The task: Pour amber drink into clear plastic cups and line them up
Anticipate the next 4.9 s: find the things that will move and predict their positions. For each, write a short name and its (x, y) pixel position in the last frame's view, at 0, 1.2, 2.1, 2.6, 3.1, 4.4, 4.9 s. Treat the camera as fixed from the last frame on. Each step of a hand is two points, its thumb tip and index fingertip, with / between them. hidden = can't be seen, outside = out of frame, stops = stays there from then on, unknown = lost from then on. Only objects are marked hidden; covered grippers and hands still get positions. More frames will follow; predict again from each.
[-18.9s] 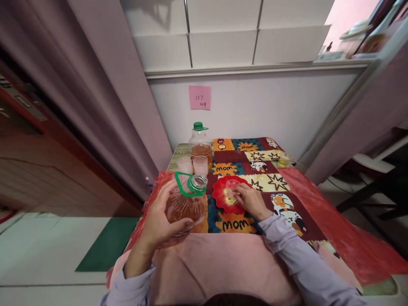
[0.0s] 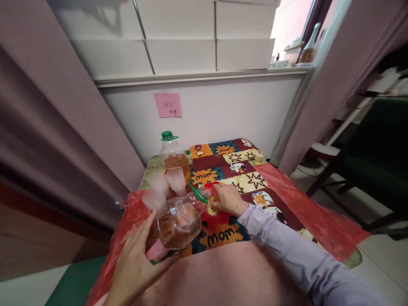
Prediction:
open plastic bottle of amber drink with green handle: (177, 224) hidden hidden (175, 231) (172, 234) (170, 230) (176, 227)
clear plastic cup: (212, 200) (268, 163) (265, 163) (266, 167) stops
clear plastic cup: hidden hidden hidden (173, 180) (174, 184) (213, 203) (211, 206)
right hand: (211, 203)/(213, 192) (264, 164)/(271, 160) (262, 165)/(269, 162) (231, 159)/(231, 157) (180, 184)/(175, 183) (216, 202)/(215, 204) (219, 186)/(210, 180)

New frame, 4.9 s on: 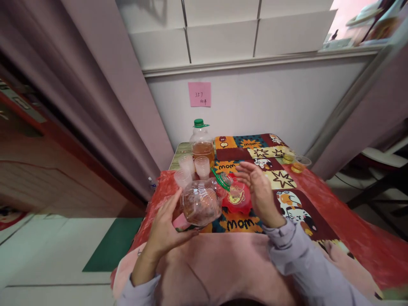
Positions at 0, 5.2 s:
open plastic bottle of amber drink with green handle: (201, 203) (192, 211)
left hand: (196, 227)/(181, 189) (178, 219)/(167, 205)
right hand: (247, 173)/(237, 167) (228, 186)/(212, 184)

